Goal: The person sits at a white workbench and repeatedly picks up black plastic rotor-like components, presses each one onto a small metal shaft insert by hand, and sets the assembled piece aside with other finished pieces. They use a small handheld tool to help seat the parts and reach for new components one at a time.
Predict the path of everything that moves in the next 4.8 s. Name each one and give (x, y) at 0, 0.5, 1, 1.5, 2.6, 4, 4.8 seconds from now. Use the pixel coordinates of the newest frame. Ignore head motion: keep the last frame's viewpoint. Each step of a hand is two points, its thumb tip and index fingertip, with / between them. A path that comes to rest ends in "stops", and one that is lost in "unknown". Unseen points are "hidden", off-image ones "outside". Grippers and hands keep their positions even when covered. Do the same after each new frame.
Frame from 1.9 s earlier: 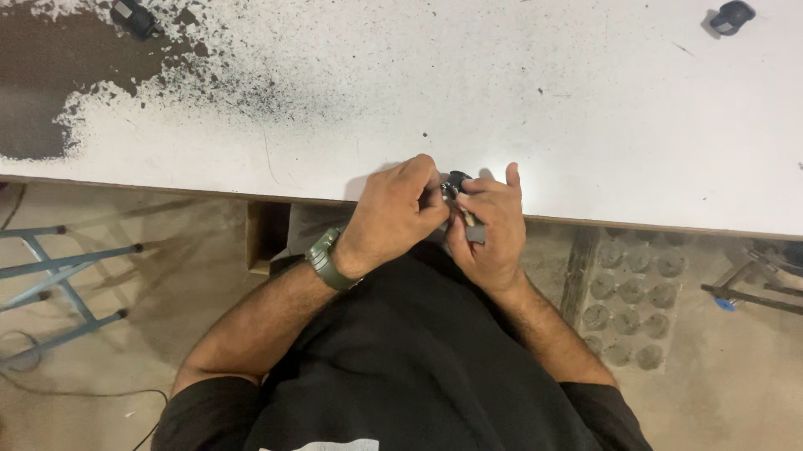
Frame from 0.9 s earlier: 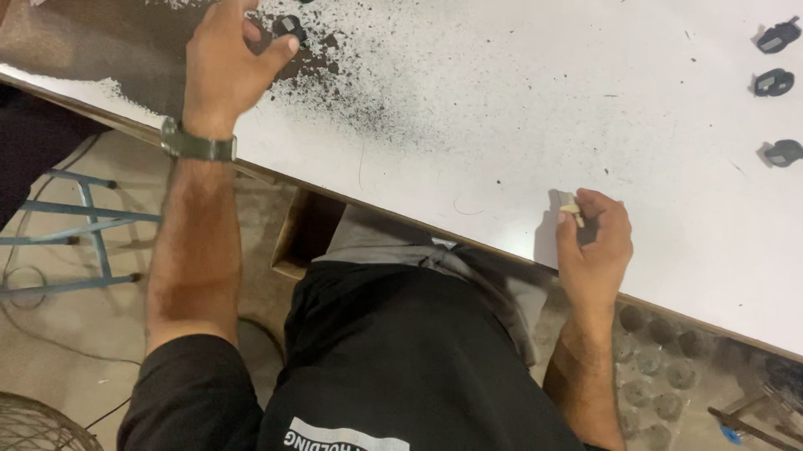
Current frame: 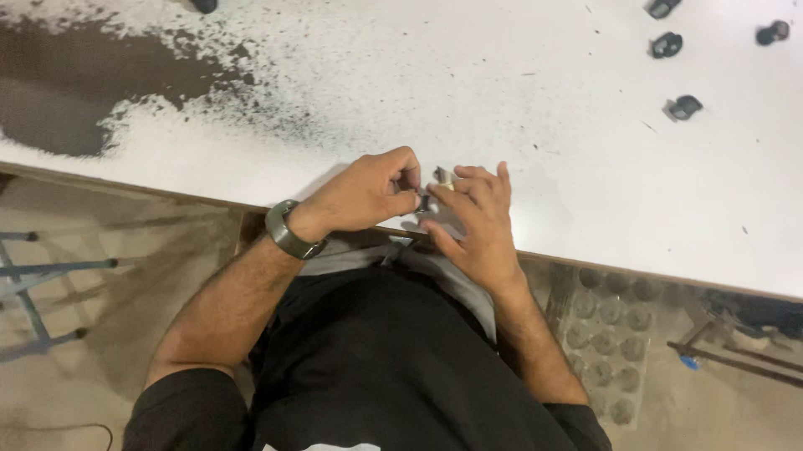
small blade tool with taped handle: (444, 178) (472, 184) (483, 214) (460, 238) (459, 242) (485, 210) (461, 200)
black plastic rotor-like component: (422, 202) (444, 199) (447, 206) (445, 207) (447, 209) (447, 205) (446, 219)
left hand: (410, 193)/(406, 179) (424, 234)/(442, 211) (435, 223)/(434, 208) (431, 224)/(432, 213) (433, 229)/(434, 223) (415, 211)/(415, 183) (435, 216)/(435, 208)
right hand: (429, 226)/(437, 189) (448, 221)/(461, 197) (462, 229)/(468, 217) (451, 236)/(455, 225) (450, 237)/(454, 226) (475, 223)/(469, 214) (439, 231)/(449, 207)

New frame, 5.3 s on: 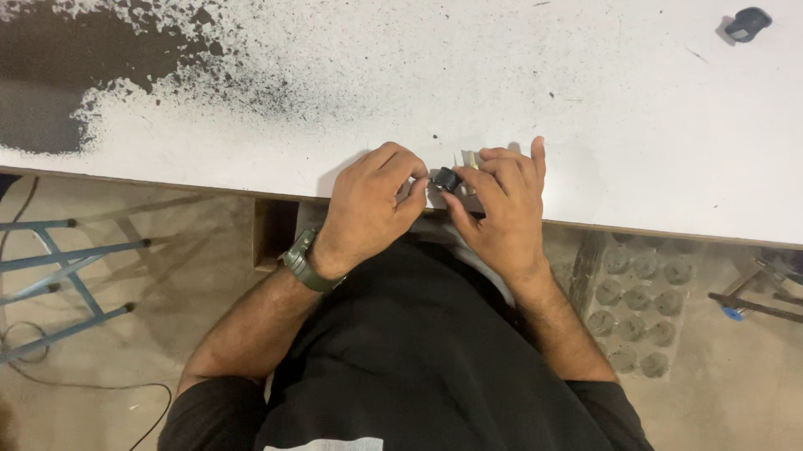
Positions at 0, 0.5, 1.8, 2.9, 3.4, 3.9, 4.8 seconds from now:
small blade tool with taped handle: (477, 160) (463, 205) (589, 139) (466, 208) (462, 216) (452, 209) (472, 158)
black plastic rotor-like component: hidden hidden outside (447, 179) (446, 179) (438, 178) (439, 179)
left hand: (423, 185)/(417, 179) (437, 191)/(422, 187) outside (434, 198)/(432, 187) (437, 201)/(435, 200) (432, 194)/(427, 193) (422, 194)/(441, 138)
right hand: (444, 195)/(456, 170) (455, 205)/(464, 194) (587, 152)/(594, 139) (462, 211)/(465, 198) (454, 209)/(456, 201) (454, 212)/(455, 209) (447, 200)/(458, 167)

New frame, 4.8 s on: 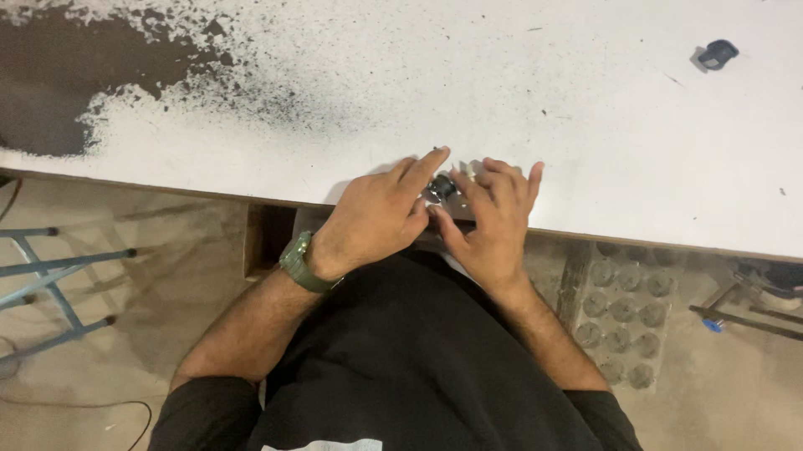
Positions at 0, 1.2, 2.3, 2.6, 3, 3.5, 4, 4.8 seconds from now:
small blade tool with taped handle: (469, 170) (469, 181) (548, 151) (366, 229) (444, 168) (451, 157) (459, 152) (468, 165)
black plastic rotor-like component: (440, 188) (449, 197) (682, 51) outside outside hidden hidden hidden
black plastic rotor-like component: hidden hidden hidden hidden (415, 193) (424, 180) (431, 169) (432, 180)
left hand: (422, 203)/(441, 150) (424, 206)/(416, 200) (240, 73)/(207, 48) unknown
right hand: (444, 210)/(456, 178) (442, 217)/(456, 190) (537, 158)/(546, 145) (375, 229)/(367, 217) (431, 204)/(434, 175) (432, 200)/(439, 171) (446, 194)/(456, 164) (444, 202)/(454, 181)

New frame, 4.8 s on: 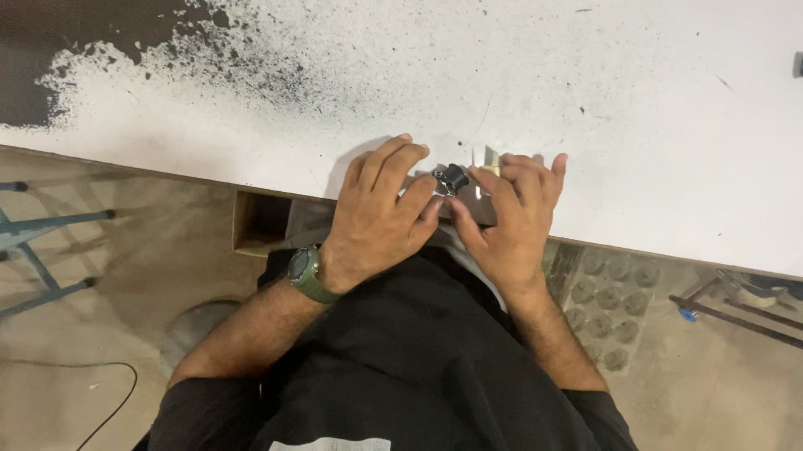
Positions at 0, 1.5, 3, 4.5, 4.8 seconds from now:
small blade tool with taped handle: (492, 164) (468, 202) (479, 177) (579, 170) (523, 161)
black plastic rotor-like component: (452, 179) (446, 180) (463, 194) (783, 63) (783, 63)
right hand: (461, 202)/(476, 182) (465, 206)/(462, 205) (448, 212)/(465, 187) (570, 180)/(579, 164) (496, 199)/(509, 169)

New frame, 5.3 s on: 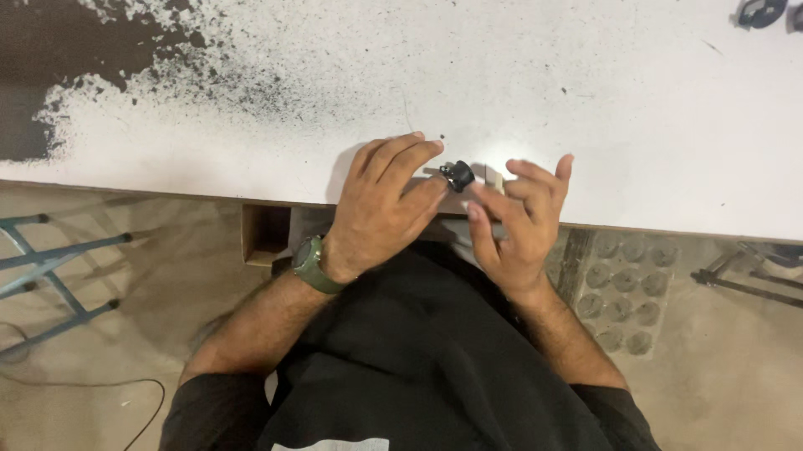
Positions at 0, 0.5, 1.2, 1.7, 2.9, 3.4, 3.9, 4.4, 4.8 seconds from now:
small blade tool with taped handle: (494, 180) (471, 210) (462, 206) (466, 203) (480, 169) (466, 211) (557, 157) (491, 139) (366, 149)
black plastic rotor-like component: (457, 175) (456, 176) (455, 176) (456, 172) (456, 188) (458, 187) (541, 131) hidden hidden
left hand: (439, 192)/(439, 184) (440, 196)/(439, 192) (435, 189)/(433, 187) (430, 190)/(426, 183) (445, 187)/(440, 177) (443, 196)/(429, 191) (448, 211)/(445, 199) (216, 123)/(191, 105) (216, 103)/(200, 107)
right hand: (464, 202)/(473, 187) (464, 204)/(466, 199) (464, 206)/(465, 207) (466, 196)/(462, 195) (450, 202)/(464, 181) (460, 209)/(469, 202) (549, 167)/(554, 157) (488, 152)/(511, 126) (364, 156)/(377, 125)

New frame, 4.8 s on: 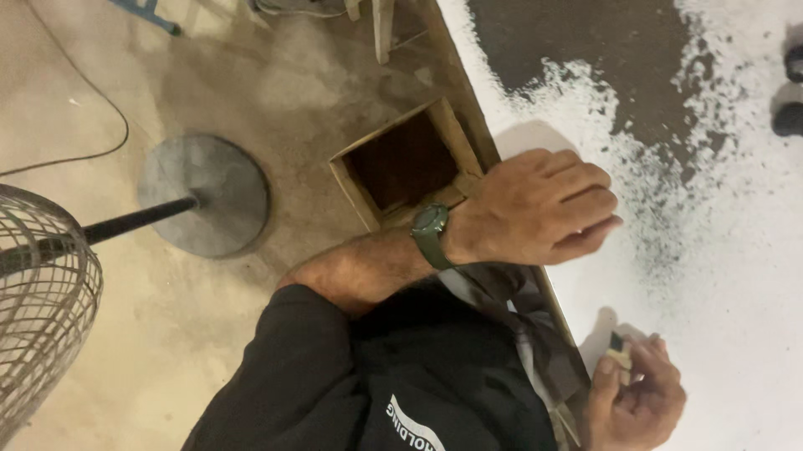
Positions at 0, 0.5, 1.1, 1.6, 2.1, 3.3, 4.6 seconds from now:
small blade tool with taped handle: (617, 352) (617, 353) (617, 372) outside (663, 424) (660, 423) (650, 419)
black plastic rotor-like component: (789, 119) (789, 119) (789, 119) (789, 119) (792, 120) (619, 394) (618, 397)
left hand: (611, 226)/(597, 210) (621, 242)/(605, 217) (618, 237)/(599, 214) (619, 211)/(617, 178) (797, 161)/outside (637, 411)/(682, 399) (614, 414)/(632, 425)
right hand: (614, 358)/(648, 356) (607, 354)/(633, 354) (608, 369)/(632, 361) (683, 441)/(688, 436) (655, 428)/(669, 422) (611, 418)/(647, 424) (602, 410)/(636, 420)

